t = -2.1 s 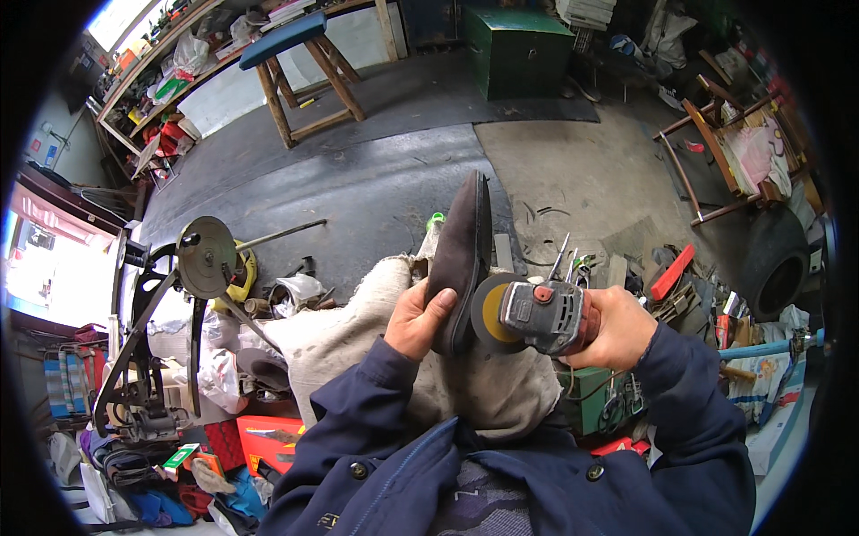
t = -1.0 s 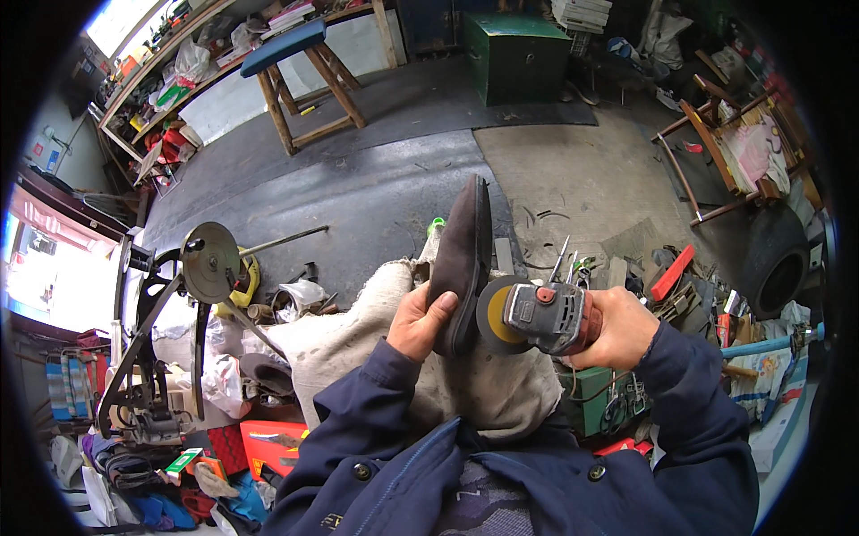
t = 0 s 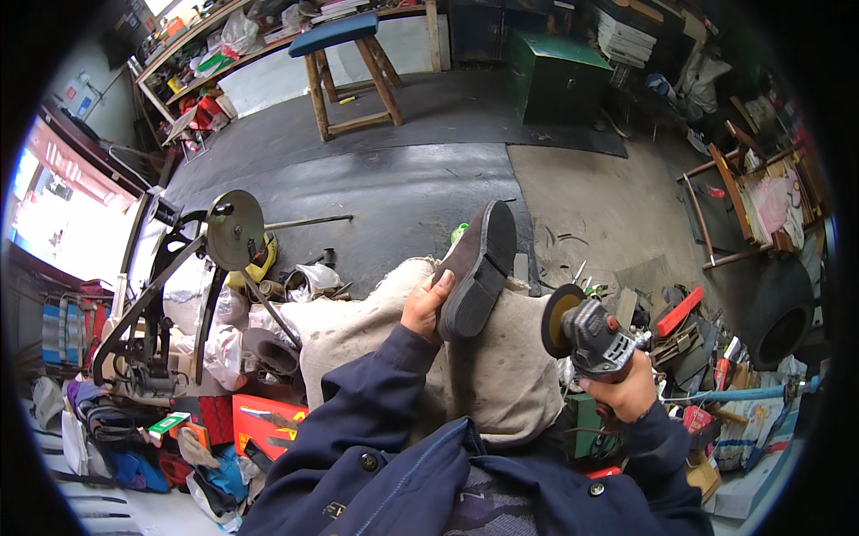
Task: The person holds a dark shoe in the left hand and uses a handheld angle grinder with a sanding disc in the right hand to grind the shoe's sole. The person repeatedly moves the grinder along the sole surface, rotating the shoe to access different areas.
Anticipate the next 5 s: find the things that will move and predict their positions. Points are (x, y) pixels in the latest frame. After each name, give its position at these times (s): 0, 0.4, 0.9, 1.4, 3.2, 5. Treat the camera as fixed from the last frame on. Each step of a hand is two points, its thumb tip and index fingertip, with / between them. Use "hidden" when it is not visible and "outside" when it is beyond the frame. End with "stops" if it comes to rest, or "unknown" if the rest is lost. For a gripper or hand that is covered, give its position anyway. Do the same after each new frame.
dark suede shoe: (476, 271) (421, 259) (456, 305) (482, 322) (483, 327) (475, 323)
angle grinder with sanding disc: (595, 340) (637, 345) (642, 344) (627, 356) (568, 322) (555, 314)
left hand: (438, 270)/(461, 266) (390, 266)/(413, 251) (449, 343)/(470, 327) (490, 294)/(499, 287) (486, 286)/(504, 283) (475, 289)/(494, 286)
right hand: (583, 386)/(586, 352) (626, 375)/(623, 348) (628, 376)/(624, 341) (608, 391)/(609, 352) (587, 362)/(584, 315) (580, 352)/(581, 311)

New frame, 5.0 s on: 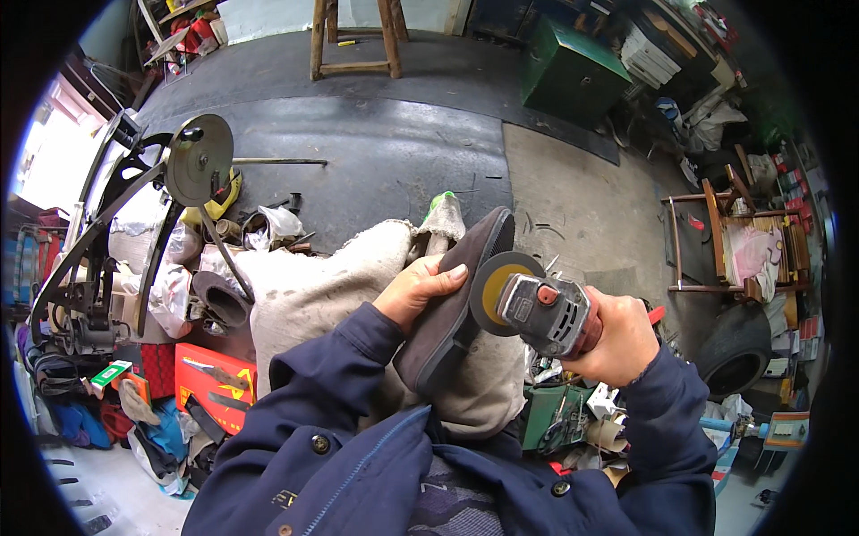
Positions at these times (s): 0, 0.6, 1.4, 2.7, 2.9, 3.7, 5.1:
angle grinder with sanding disc: (542, 311) (536, 325) (546, 310) (549, 302) (557, 291) (561, 289) (546, 304)
right hand: (560, 355)/(569, 313) (554, 369)/(566, 322) (565, 357)/(575, 309) (572, 351)/(582, 300) (573, 342)/(584, 294) (576, 340)/(590, 296) (566, 354)/(578, 310)

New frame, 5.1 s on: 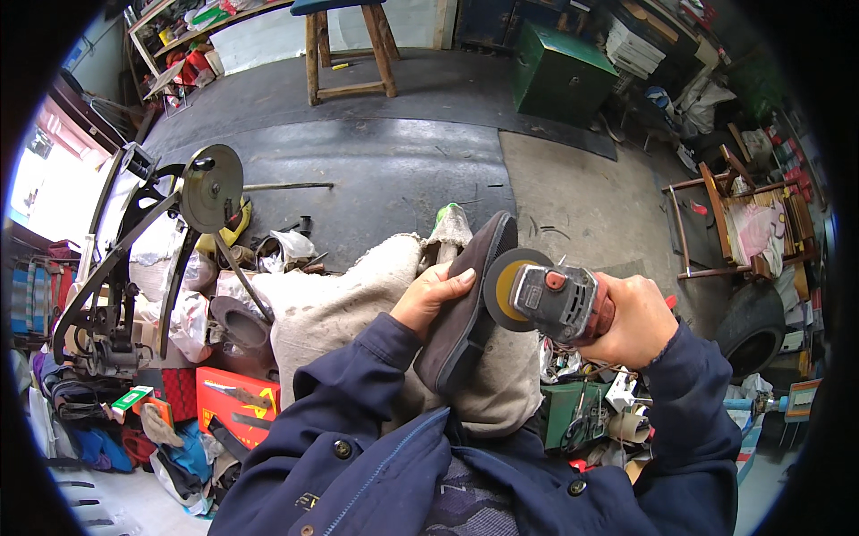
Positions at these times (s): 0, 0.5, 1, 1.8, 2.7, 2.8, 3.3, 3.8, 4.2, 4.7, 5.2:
angle grinder with sanding disc: (552, 299) (551, 307) (552, 309) (549, 303) (549, 301) (552, 291) (548, 302) (567, 282) (552, 288) (564, 287) (563, 272)
right hand: (575, 345)/(584, 302) (577, 352)/(581, 308) (581, 353)/(583, 308) (577, 345)/(581, 299) (575, 341)/(588, 301) (576, 335)/(588, 294) (575, 344)/(585, 301) (581, 335)/(591, 287) (578, 335)/(583, 293) (580, 334)/(589, 293) (583, 321)/(588, 283)

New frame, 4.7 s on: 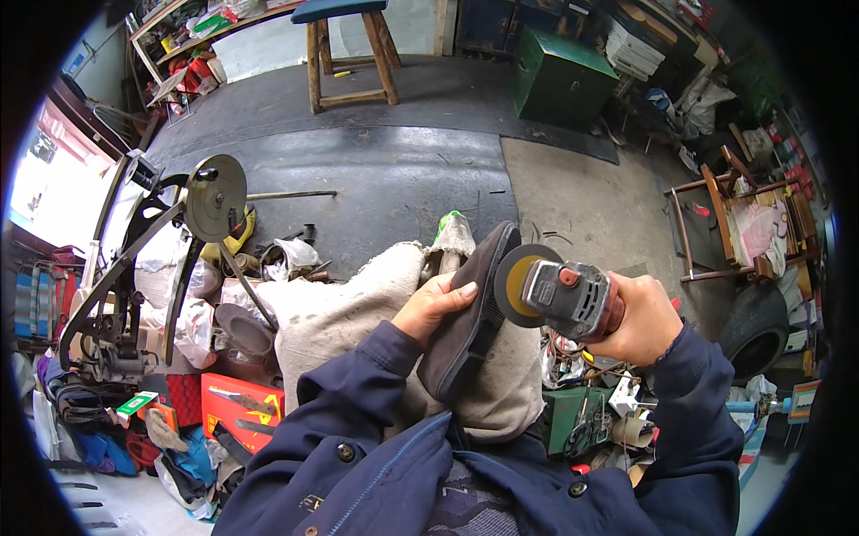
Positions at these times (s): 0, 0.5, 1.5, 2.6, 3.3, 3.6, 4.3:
angle grinder with sanding disc: (564, 295) (563, 280) (574, 281) (550, 324) (564, 298) (554, 314) (565, 297)
right hand: (580, 341)/(589, 300) (583, 328)/(588, 290) (580, 333)/(584, 295) (572, 366)/(577, 318) (575, 348)/(581, 304) (575, 358)/(578, 310) (578, 346)/(582, 301)

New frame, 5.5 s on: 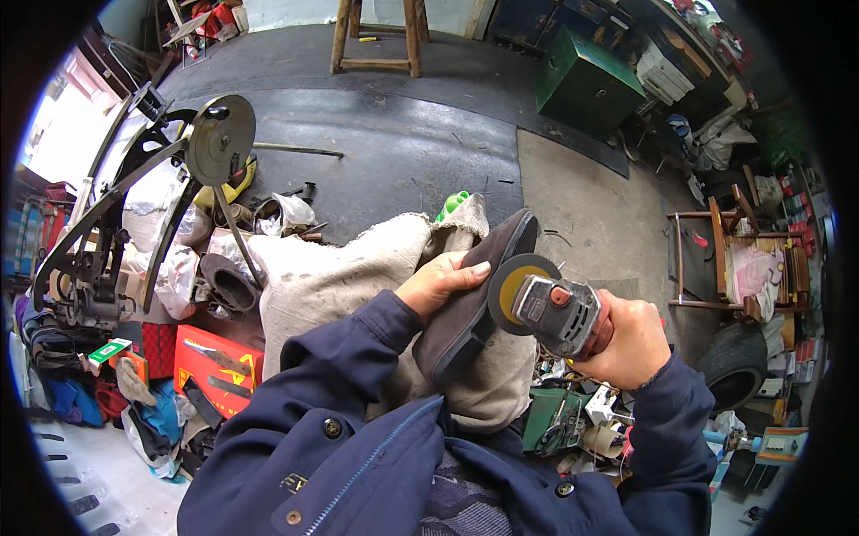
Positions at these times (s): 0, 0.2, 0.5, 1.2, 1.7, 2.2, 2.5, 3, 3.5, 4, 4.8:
angle grinder with sanding disc: (553, 310) (568, 293) (557, 312) (559, 311) (565, 303) (561, 307) (567, 305) (569, 290) (558, 302) (581, 282) (577, 275)
left hand: (484, 265)/(502, 266) (483, 266)/(501, 267) (482, 266)/(500, 267) (481, 265)/(499, 267) (481, 265)/(498, 267) (484, 266)/(502, 267) (484, 267)/(501, 267) (482, 268)/(500, 269) (479, 271)/(497, 267) (476, 276)/(493, 270) (476, 282)/(494, 275)
right hand: (568, 356)/(581, 310) (582, 343)/(593, 302) (574, 357)/(586, 314) (573, 357)/(589, 315) (575, 355)/(591, 308) (579, 355)/(592, 309) (581, 354)/(594, 309) (583, 341)/(593, 299) (573, 351)/(587, 309) (585, 335)/(591, 301) (586, 330)/(588, 297)

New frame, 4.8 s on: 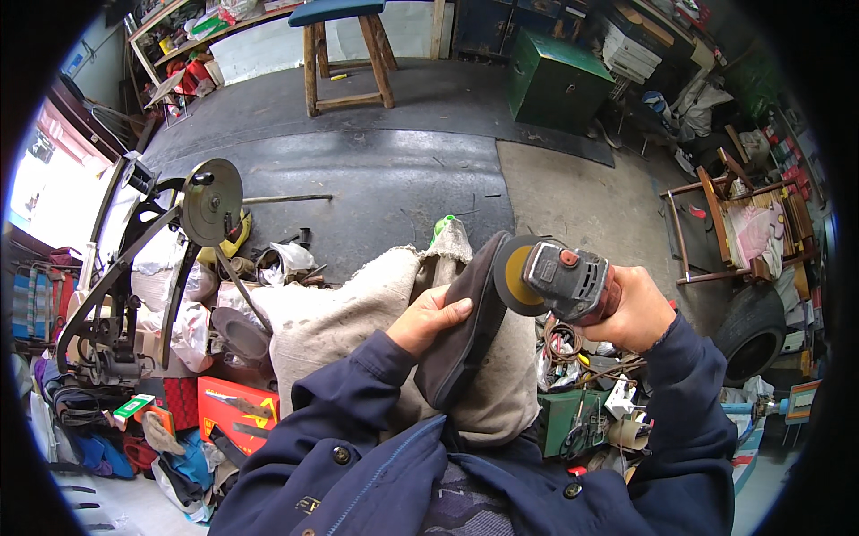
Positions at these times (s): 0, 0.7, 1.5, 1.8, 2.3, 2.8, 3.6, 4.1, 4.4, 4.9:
dark suede shoe: (466, 323) (458, 346) (461, 345) (461, 344) (464, 345) (464, 345) (430, 342) (444, 329) (415, 337) (418, 352)
angle grinder with sanding disc: (564, 280) (548, 346) (560, 298) (562, 317) (569, 288) (564, 309) (582, 322) (575, 342) (584, 339) (522, 345)
left hand: (466, 304)/(484, 294) (453, 331)/(476, 318) (458, 333)/(478, 322) (458, 336)/(479, 322) (463, 338)/(481, 326) (463, 340)/(482, 328) (438, 352)/(444, 342) (470, 357)/(434, 268) (444, 358)/(428, 249) (435, 380)/(436, 276)
right hand: (581, 332)/(579, 299) (563, 387)/(576, 347) (572, 347)/(573, 316) (574, 364)/(578, 329) (582, 342)/(577, 306) (581, 361)/(573, 322) (563, 372)/(565, 341) (555, 388)/(558, 358) (563, 383)/(565, 351) (530, 386)/(530, 339)

